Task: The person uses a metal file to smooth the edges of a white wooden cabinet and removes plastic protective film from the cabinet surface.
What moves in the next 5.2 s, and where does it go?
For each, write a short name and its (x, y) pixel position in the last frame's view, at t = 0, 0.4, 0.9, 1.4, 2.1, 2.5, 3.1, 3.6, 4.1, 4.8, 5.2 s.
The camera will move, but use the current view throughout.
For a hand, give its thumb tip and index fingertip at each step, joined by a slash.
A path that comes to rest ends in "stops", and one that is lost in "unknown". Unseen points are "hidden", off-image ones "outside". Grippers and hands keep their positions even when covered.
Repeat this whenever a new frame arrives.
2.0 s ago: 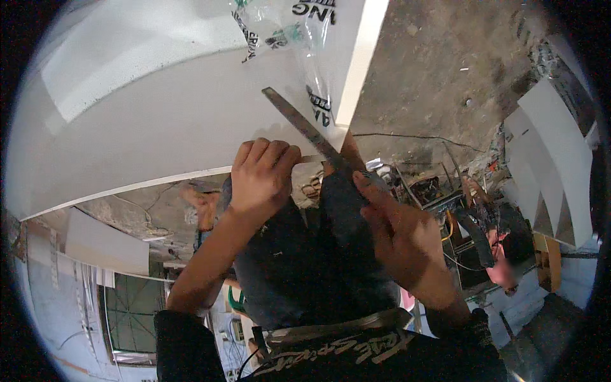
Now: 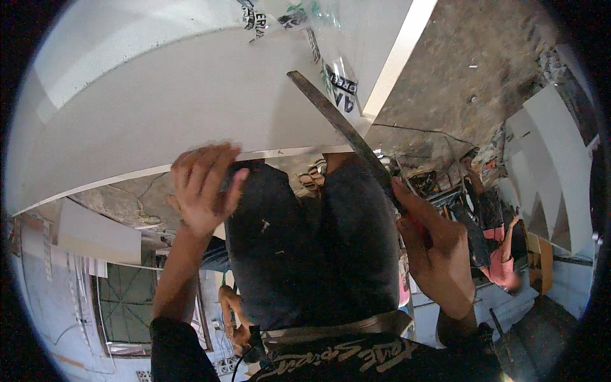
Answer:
metal file with red handle: (368, 156) (449, 163) (350, 170) (445, 182) (513, 101) (516, 103) (522, 31) hidden (496, 24) (454, 99) (481, 29)
left hand: (238, 171)/(231, 149) (151, 176)/(139, 162) (92, 199)/(77, 197) (253, 196)/(259, 183) (324, 202)/(306, 158) (303, 166)/(301, 159) (385, 65)/(339, 47) (467, 27)/(412, 6) (438, 62)/(388, 44) (420, 107)/(370, 92) (401, 115)/(371, 103)
right hand: (405, 222)/(398, 187) (458, 221)/(458, 189) (394, 244)/(392, 205) (442, 197)/(443, 178) (515, 92)/(507, 71) (515, 102)/(507, 70) (561, 89)/(540, 44) unknown

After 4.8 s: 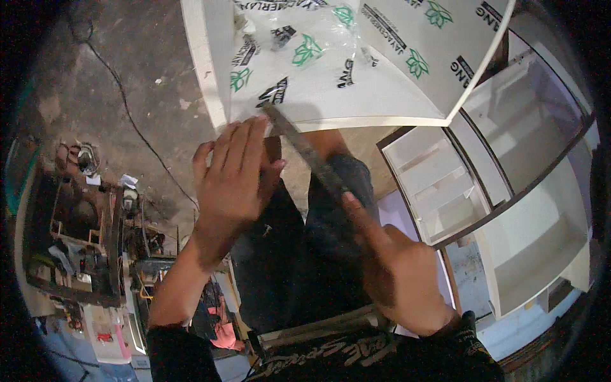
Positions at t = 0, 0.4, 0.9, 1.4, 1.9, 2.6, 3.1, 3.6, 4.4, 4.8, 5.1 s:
metal file with red handle: (325, 174) (384, 155) (378, 173) (381, 181) (333, 174) (316, 166) (304, 148) (276, 115) (290, 130) (301, 147) (293, 133)
left hand: (278, 162)/(262, 118) (254, 156)/(246, 126) (334, 163)/(331, 120) (334, 153)/(342, 115) (336, 183)/(337, 95) (307, 186)/(336, 96) (289, 163)/(332, 80) (256, 138)/(304, 67) (271, 146)/(322, 78) (281, 164)/(332, 97) (271, 150)/(319, 90)
right hand: (372, 249)/(352, 201) (404, 226)/(403, 189) (412, 216)/(379, 196) (410, 222)/(390, 194) (347, 241)/(336, 208) (311, 241)/(323, 191) (295, 210)/(306, 165) (256, 179)/(280, 138) (262, 192)/(296, 147) (279, 211)/(296, 169) (264, 197)/(296, 155)

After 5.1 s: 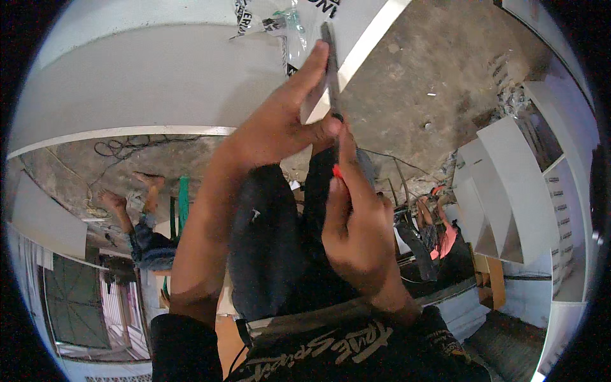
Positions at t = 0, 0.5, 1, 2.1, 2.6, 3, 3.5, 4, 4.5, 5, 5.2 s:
metal file with red handle: (335, 110) (337, 115) (317, 93) (332, 129) (305, 127) (437, 118) (477, 92) (374, 133) (372, 148) (340, 161) (326, 153)
right hand: (338, 186)/(348, 130) (337, 181)/(344, 130) (326, 161)/(327, 114) (327, 186)/(329, 147) (316, 171)/(319, 131) (408, 188)/(436, 144) (444, 172)/(468, 125) (430, 201)/(413, 160) (410, 202)/(398, 169) (360, 205)/(357, 168) (338, 191)/(336, 157)

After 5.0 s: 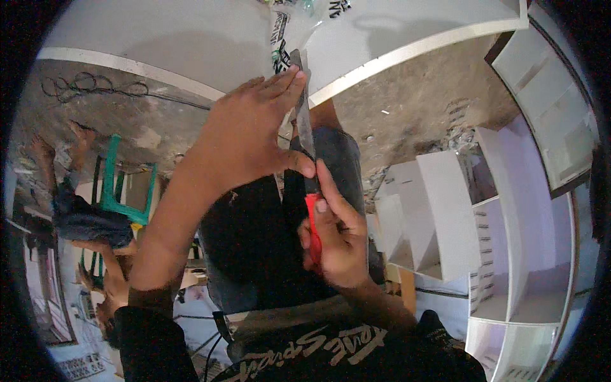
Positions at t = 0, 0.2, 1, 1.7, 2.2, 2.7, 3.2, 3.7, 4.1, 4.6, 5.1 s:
metal file with red handle: (307, 153) (293, 141) (288, 122) (421, 139) (404, 75) (395, 107) (396, 72) (431, 69) (453, 70) (472, 59) (481, 36)
left hand: (305, 169)/(302, 71) (288, 153)/(290, 65) (278, 124)/(289, 58) (349, 126)/(333, 83) (369, 111)/(351, 69) (385, 108)/(320, 61) (408, 85)/(339, 41) (456, 88)/(391, 36) (469, 78)/(408, 29) (492, 74)/(436, 23) (499, 55)/(440, 5)
right hand: (320, 202)/(321, 164) (299, 183)/(302, 147) (287, 165)/(295, 131) (406, 193)/(421, 156) (457, 169)/(443, 109) (468, 177)/(420, 119) (476, 131)/(430, 80) (510, 137)/(467, 80) (517, 129)/(484, 83) (528, 113)/(501, 70) (539, 103)/(513, 58)

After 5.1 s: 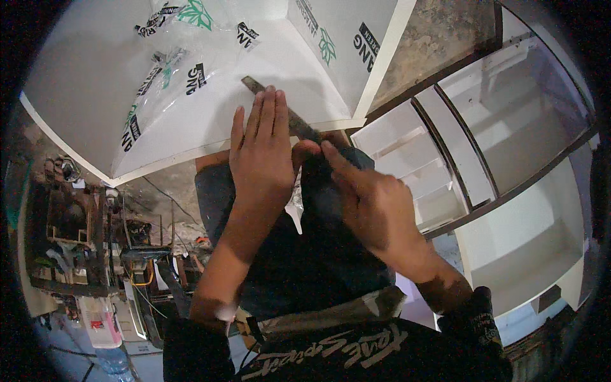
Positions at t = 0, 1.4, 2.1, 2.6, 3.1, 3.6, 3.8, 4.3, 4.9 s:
metal file with red handle: (305, 132) (382, 121) (428, 78) (426, 54) (433, 23) (443, 36) (418, 94) (398, 153) (408, 103)
left hand: (319, 150)/(281, 98) (359, 153)/(339, 112) (408, 97)/(366, 56) (408, 71)/(373, 41) (416, 41)/(385, 13) outside (367, 7)/outside (348, 119)/(334, 100) (337, 126)/(304, 126)
right hand: (349, 192)/(331, 154) (426, 181)/(409, 144) (467, 147)/(460, 94) (487, 119)/(467, 66) (494, 95)/(475, 59) (482, 139)/(478, 64) (440, 192)/(448, 116) (461, 218)/(429, 150) (502, 149)/(444, 114)

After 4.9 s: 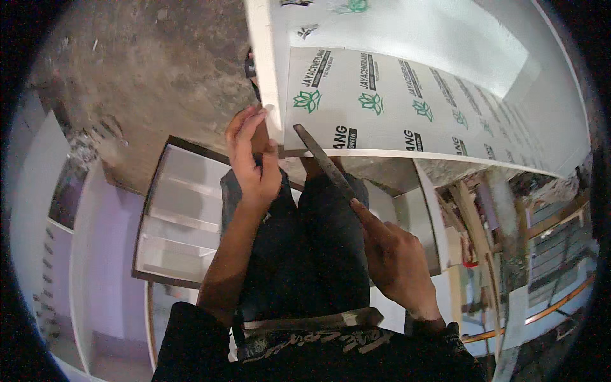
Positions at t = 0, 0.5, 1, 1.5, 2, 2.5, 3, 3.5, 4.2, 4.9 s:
metal file with red handle: (340, 182) (337, 190) (321, 195) (286, 179) (276, 168) (276, 147) (283, 162) (281, 146) (294, 161) (278, 155)
left hand: (271, 142)/(261, 114) (316, 172)/(300, 132) (315, 127)/(326, 107) (311, 135)/(324, 116) (306, 125)/(319, 110) (309, 113)/(314, 100) (310, 120)/(313, 104) (313, 108)/(313, 95) (322, 106)/(323, 89) (298, 97)/(302, 86)
right hand: (373, 239)/(360, 204) (359, 246)/(358, 211) (314, 249)/(327, 214) (253, 240)/(277, 206) (237, 225)/(272, 192) (231, 197)/(276, 170) (253, 218)/(291, 185) (256, 194)/(289, 167) (275, 216)/(306, 183) (272, 202)/(293, 174)

